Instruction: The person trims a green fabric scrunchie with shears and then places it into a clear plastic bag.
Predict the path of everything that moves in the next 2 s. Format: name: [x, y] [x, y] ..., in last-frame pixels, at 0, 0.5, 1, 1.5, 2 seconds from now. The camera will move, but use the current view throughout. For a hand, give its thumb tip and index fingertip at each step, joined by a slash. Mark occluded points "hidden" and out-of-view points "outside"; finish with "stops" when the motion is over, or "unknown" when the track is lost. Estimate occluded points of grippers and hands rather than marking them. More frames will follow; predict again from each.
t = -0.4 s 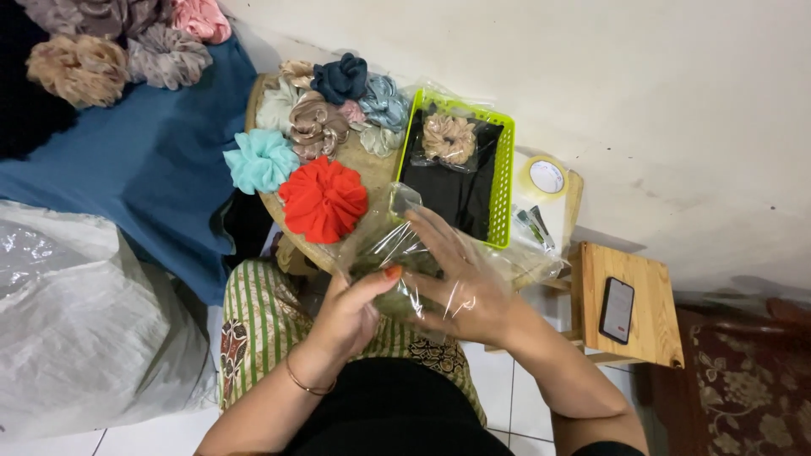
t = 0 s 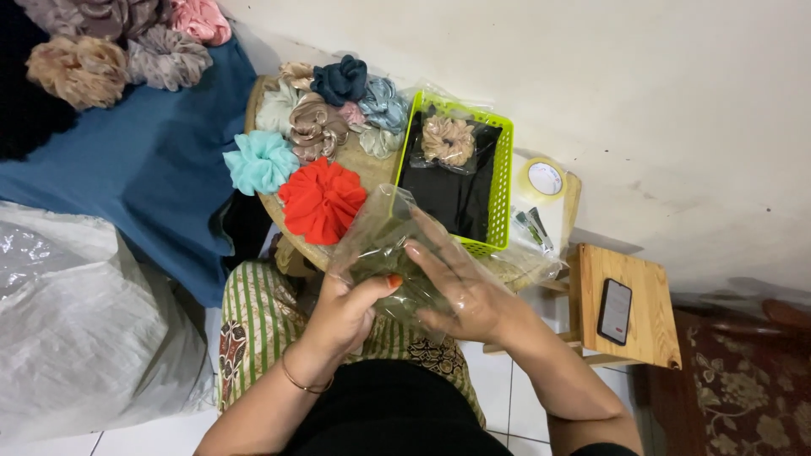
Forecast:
clear plastic bag: [408, 258] [409, 252] [427, 250] [427, 254] [434, 258]
olive green fabric scrunchie: [395, 270] [401, 258] [408, 257] [410, 258] [412, 249]
left hand: [404, 282]/[392, 223] [411, 275]/[394, 223] [396, 266]/[379, 228] [410, 273]/[401, 220] [401, 301]/[409, 251]
right hand: [412, 311]/[402, 242] [425, 309]/[407, 286] [481, 273]/[458, 273] [437, 273]/[431, 270] [424, 283]/[408, 268]

